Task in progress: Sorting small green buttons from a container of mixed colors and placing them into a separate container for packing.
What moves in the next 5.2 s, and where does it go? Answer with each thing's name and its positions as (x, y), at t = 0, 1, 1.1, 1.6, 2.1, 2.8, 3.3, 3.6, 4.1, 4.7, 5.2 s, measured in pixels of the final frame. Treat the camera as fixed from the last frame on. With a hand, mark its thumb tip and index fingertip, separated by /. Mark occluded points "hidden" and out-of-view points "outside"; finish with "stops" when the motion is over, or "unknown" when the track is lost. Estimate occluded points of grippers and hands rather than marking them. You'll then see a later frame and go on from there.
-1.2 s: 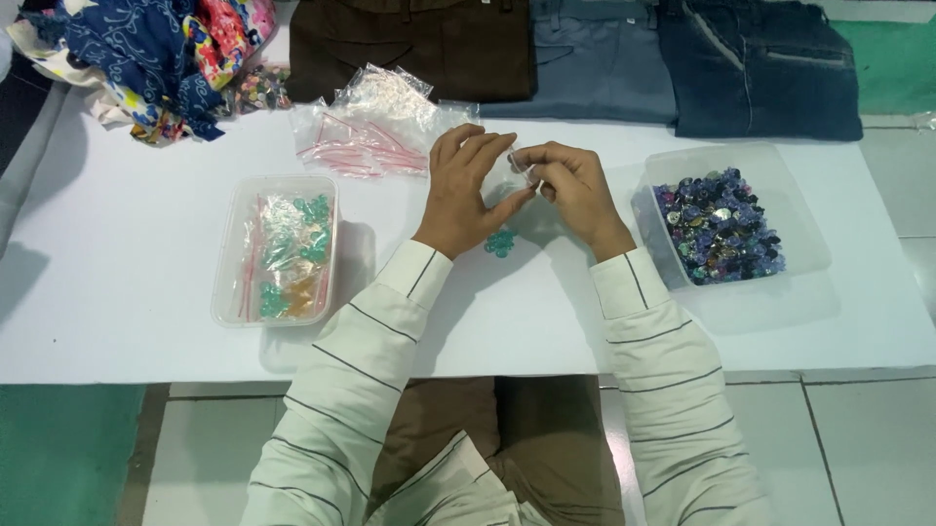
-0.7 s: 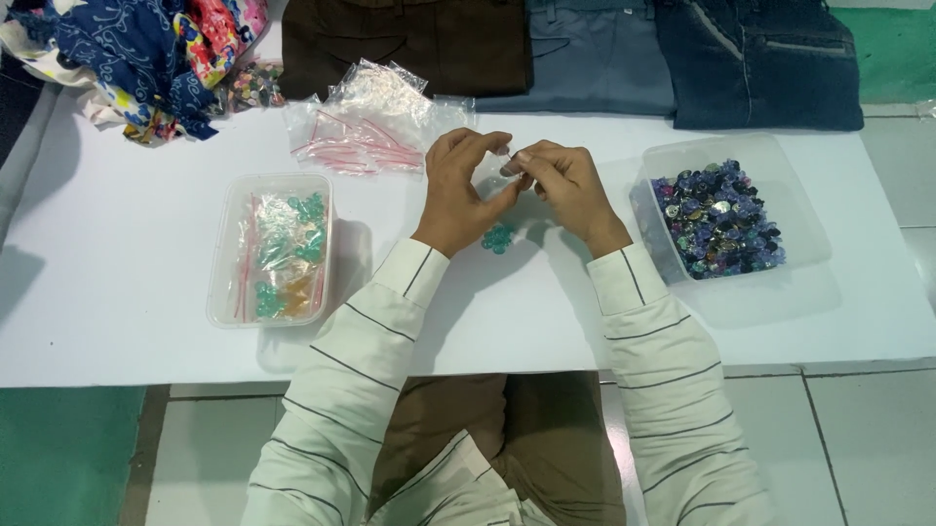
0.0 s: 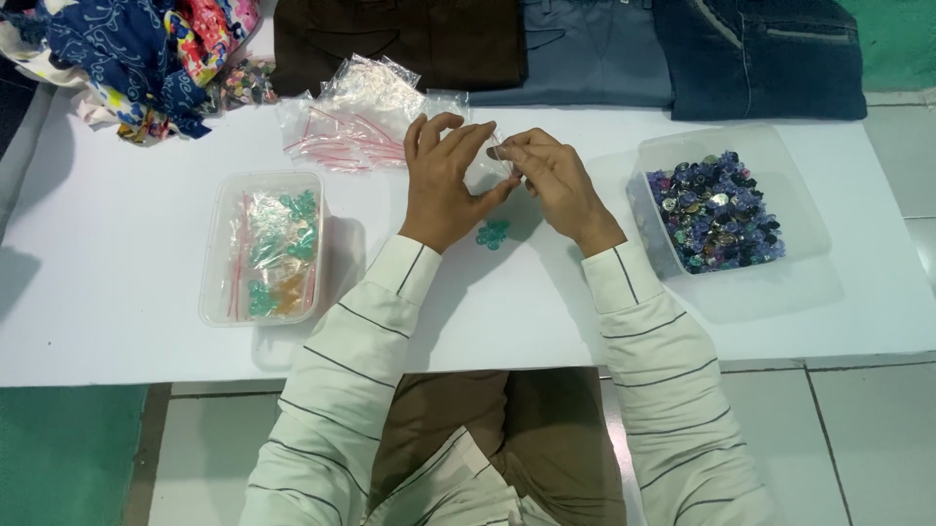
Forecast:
small clear zip bag: (487, 168) (468, 155) (469, 154) (471, 160) (484, 166) (475, 162) (480, 163) (491, 167) (471, 157) (477, 160) (463, 150)
pinch of green buttons: (496, 228) (496, 228) (496, 228) (500, 219) (500, 146) hidden hidden hidden hidden hidden hidden
pinch of green buttons: hidden hidden hidden (487, 233) (487, 233) (491, 234) (515, 216) (520, 151) hidden hidden hidden
pinch of green buttons: hidden hidden hidden hidden hidden hidden (483, 234) (483, 234) (483, 231) (523, 187) hidden
left hand: (513, 176)/(497, 127) (490, 154)/(472, 124) (491, 154)/(471, 125) (494, 162)/(475, 131) (510, 175)/(493, 134) (498, 167)/(480, 133) (503, 170)/(484, 133) (516, 177)/(498, 136) (493, 158)/(472, 123) (500, 164)/(481, 128) (483, 148)/(461, 114)
right hand: (515, 143)/(494, 167) (517, 239)/(485, 211) (509, 240)/(480, 219) (510, 227)/(498, 221) (506, 152)/(497, 134) (492, 251)/(485, 224) (516, 221)/(509, 211) (515, 156)/(507, 143) (496, 241)/(480, 232) (520, 192)/(513, 176) (520, 181)/(509, 156)

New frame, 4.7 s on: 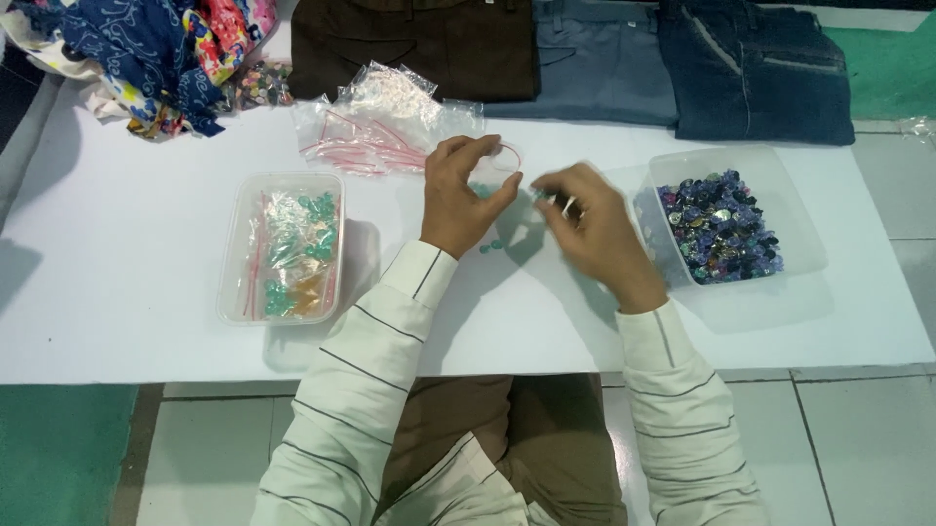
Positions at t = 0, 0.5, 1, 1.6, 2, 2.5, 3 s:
small clear zip bag: (493, 169) (479, 159) (485, 165) (498, 175) (511, 199) (503, 197) (510, 229)
left hand: (516, 175)/(498, 139) (499, 158)/(479, 124) (508, 168)/(486, 132) (520, 183)/(505, 139) (511, 174)/(514, 164) (508, 207)/(506, 179) (512, 241)/(503, 204)
right hand: (537, 202)/(531, 186) (537, 192)/(527, 167) (502, 257)/(492, 247) (518, 166)/(520, 146) (527, 176)/(522, 171) (520, 210)/(515, 198) (529, 225)/(525, 219)

